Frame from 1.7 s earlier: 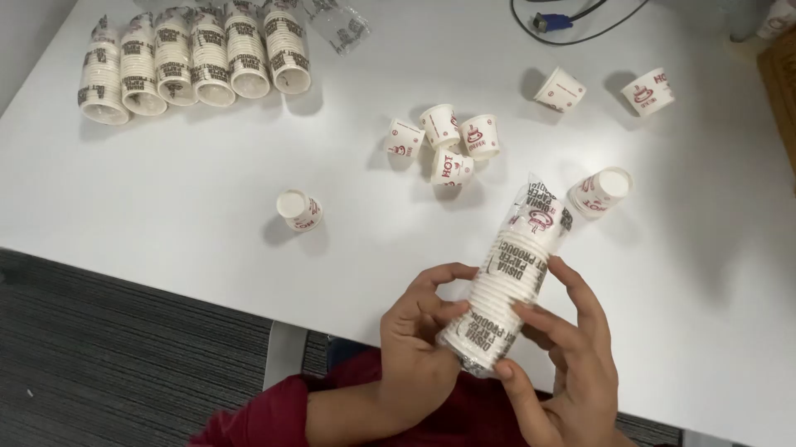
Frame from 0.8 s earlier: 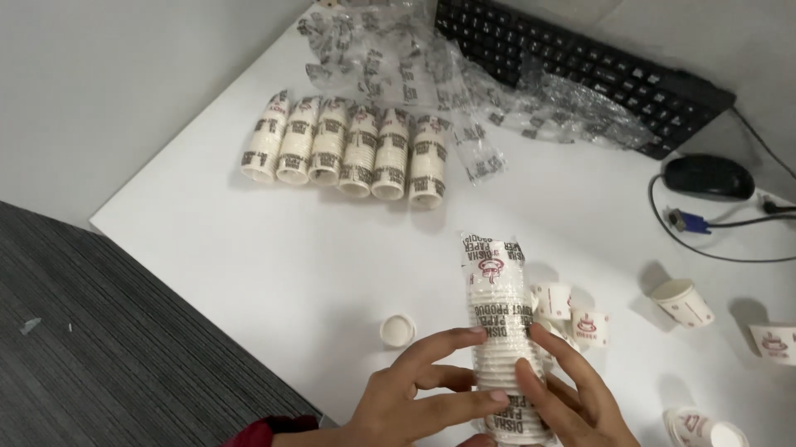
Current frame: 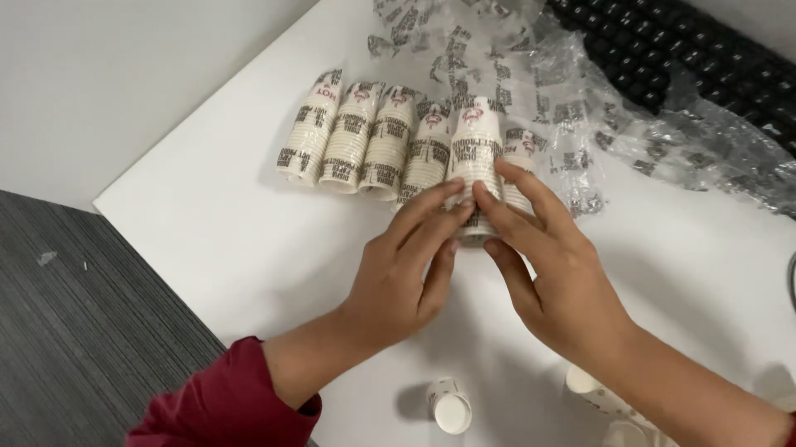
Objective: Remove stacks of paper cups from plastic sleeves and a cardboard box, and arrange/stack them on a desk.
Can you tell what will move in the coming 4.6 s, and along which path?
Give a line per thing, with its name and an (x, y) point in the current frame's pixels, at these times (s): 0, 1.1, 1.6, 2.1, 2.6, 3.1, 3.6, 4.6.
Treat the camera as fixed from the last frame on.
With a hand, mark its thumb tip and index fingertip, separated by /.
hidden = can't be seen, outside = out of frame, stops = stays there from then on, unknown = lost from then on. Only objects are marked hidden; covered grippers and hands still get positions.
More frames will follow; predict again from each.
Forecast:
plastic-wrapped stack of paper cups: (475, 168) (418, 162) stops
white paper cup with red print: (449, 406) (449, 406) (548, 413) outside outside outside stops
white paper cup with red print: (575, 380) (575, 380) (611, 411) outside outside outside stops
white paper cup with red print: (637, 412) (637, 412) (637, 412) (694, 428) (720, 445) outside stops
left hand: (449, 241)/(466, 206) outside/(519, 383) outside/(633, 386) outside/(703, 428) outside outside/(709, 418) outside outside
right hand: (492, 248)/(477, 190) outside outside outside outside outside outside outside

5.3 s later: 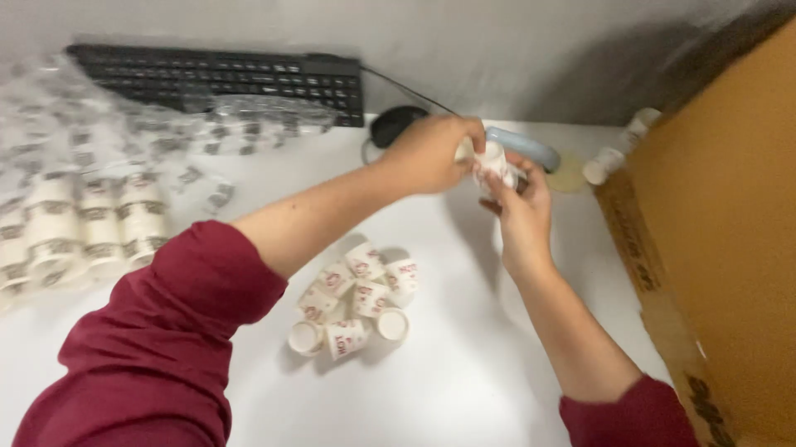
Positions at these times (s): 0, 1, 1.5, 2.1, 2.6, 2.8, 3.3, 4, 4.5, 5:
white paper cup with red print: (468, 151) (356, 243) (356, 243) (356, 243) (356, 243) (356, 243) hidden hidden hidden hidden
white paper cup with red print: (498, 169) (563, 223) (563, 223) (563, 223) (563, 223) (563, 223) hidden hidden hidden hidden
white paper cup with red print: (643, 122) (643, 122) (617, 123) (591, 124) (463, 199) (455, 206) (328, 255) hidden hidden hidden
white paper cup with red print: (603, 165) (603, 165) (591, 166) (579, 168) (556, 211) (540, 216) (413, 244) hidden hidden hidden
left hand: (472, 171)/(474, 155) (423, 172)/(421, 170) (619, 145)/(645, 128) (594, 122)/(580, 122) (445, 187)/(448, 195) (450, 191)/(454, 188) (319, 232)/(345, 220) outside outside outside
right hand: (491, 178)/(503, 162) (554, 158)/(590, 142) (555, 160)/(610, 145) (547, 176)/(577, 155) (562, 231)/(558, 179) (546, 224)/(539, 188) (416, 278)/(426, 213) outside outside outside

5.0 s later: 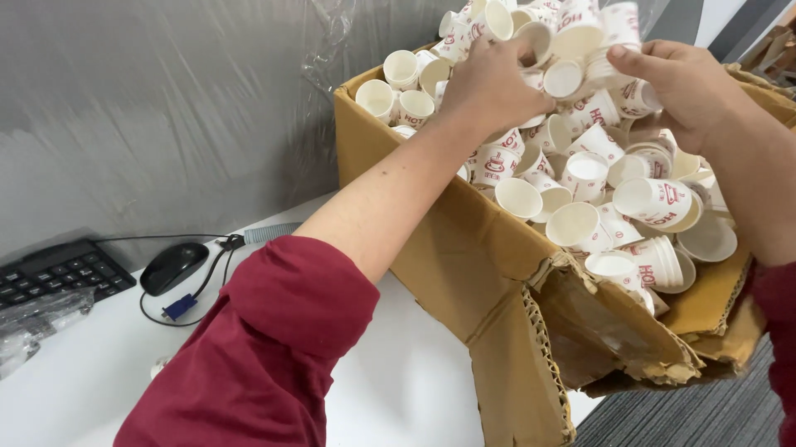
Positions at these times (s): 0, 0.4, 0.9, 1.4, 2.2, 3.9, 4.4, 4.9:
handful of paper cups: (575, 56) (596, 54) (372, 129) (128, 212) (66, 430) (77, 387) stops
left hand: (554, 104)/(527, 59) (578, 76)/(554, 28) unknown
right hand: (613, 56)/(612, 64) (625, 40)/(614, 43) unknown

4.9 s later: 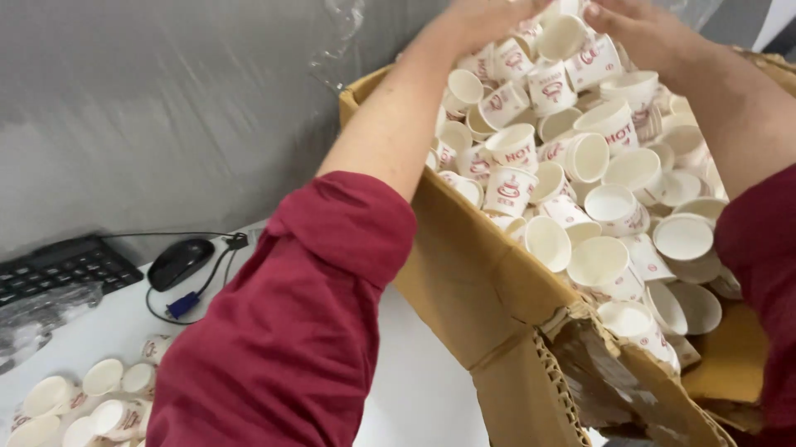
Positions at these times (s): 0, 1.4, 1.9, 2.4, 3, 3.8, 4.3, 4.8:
handful of paper cups: (566, 35) (548, 52) (252, 168) outside (34, 396) (26, 430) hidden hidden
white paper cup with red print: (277, 237) (277, 237) (277, 237) (277, 237) (277, 237) (277, 237) (181, 307) outside
right hand: (592, 16)/(597, 19) (541, 0)/(532, 16) unknown

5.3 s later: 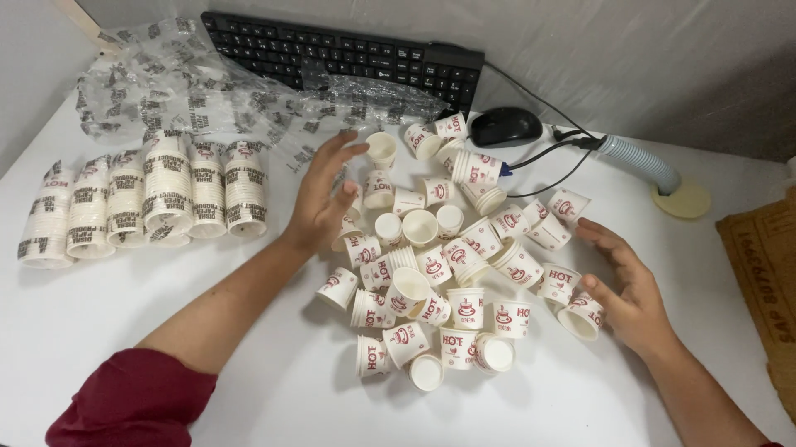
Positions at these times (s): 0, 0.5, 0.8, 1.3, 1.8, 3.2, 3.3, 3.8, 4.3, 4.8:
white paper cup with red print: (493, 354) (493, 354) (493, 354) (493, 354) (493, 354) (493, 354) (493, 354) (493, 354) (521, 308) (559, 291)
white paper cup with red print: (568, 206) (568, 206) (568, 206) (593, 210) (599, 234) (618, 273) stops
short stack of paper cups: (476, 169) (476, 169) (488, 149) (472, 175) (484, 183) stops
white paper cup with red print: (337, 288) (337, 288) (337, 288) (337, 288) (337, 288) (384, 315) (260, 322) stops
left hand: (356, 187)/(366, 149) (483, 116)/(474, 100) (489, 152)/(486, 132) (467, 175)/(470, 155) (389, 133)/(398, 123) (368, 269)/(356, 214) (380, 326)/(373, 257) (449, 387)/(445, 318) (454, 359)/(456, 315) (393, 254)/(363, 204)
right hand: (577, 280)/(578, 237) (575, 282)/(578, 239) (570, 237)/(582, 196) (591, 206)/(597, 199) (577, 222)/(580, 205) (527, 406)/(556, 328) (523, 424)/(548, 337) (505, 364)/(524, 311) (516, 338)/(538, 306) (554, 320)/(583, 292)

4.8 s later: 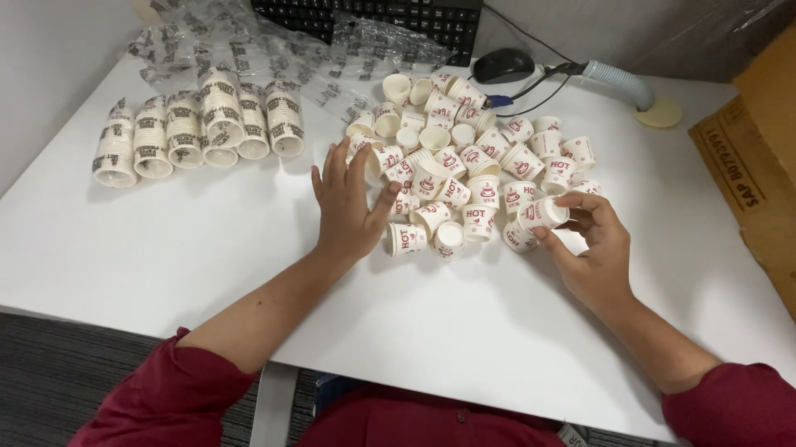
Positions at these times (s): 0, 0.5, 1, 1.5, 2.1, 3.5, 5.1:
white paper cup with red print: (544, 214) (548, 272) (496, 351) (489, 358) (475, 360) (454, 345) (454, 345)
white paper cup with red print: (300, 159) (300, 159) (300, 159) (300, 159) (300, 159) (320, 157) (480, 349)
left hand: (396, 188)/(368, 148) (456, 290)/(453, 246) (481, 388)/(478, 340) (470, 393)/(465, 355) (467, 383)/(472, 356) (340, 173)/(321, 134) (453, 401)/(458, 294)
right hand: (537, 231)/(560, 204) (539, 290)/(558, 251) (497, 366)/(513, 319) (509, 363)/(502, 327) (485, 381)/(484, 341) (502, 269)/(508, 240) (510, 338)/(520, 299)

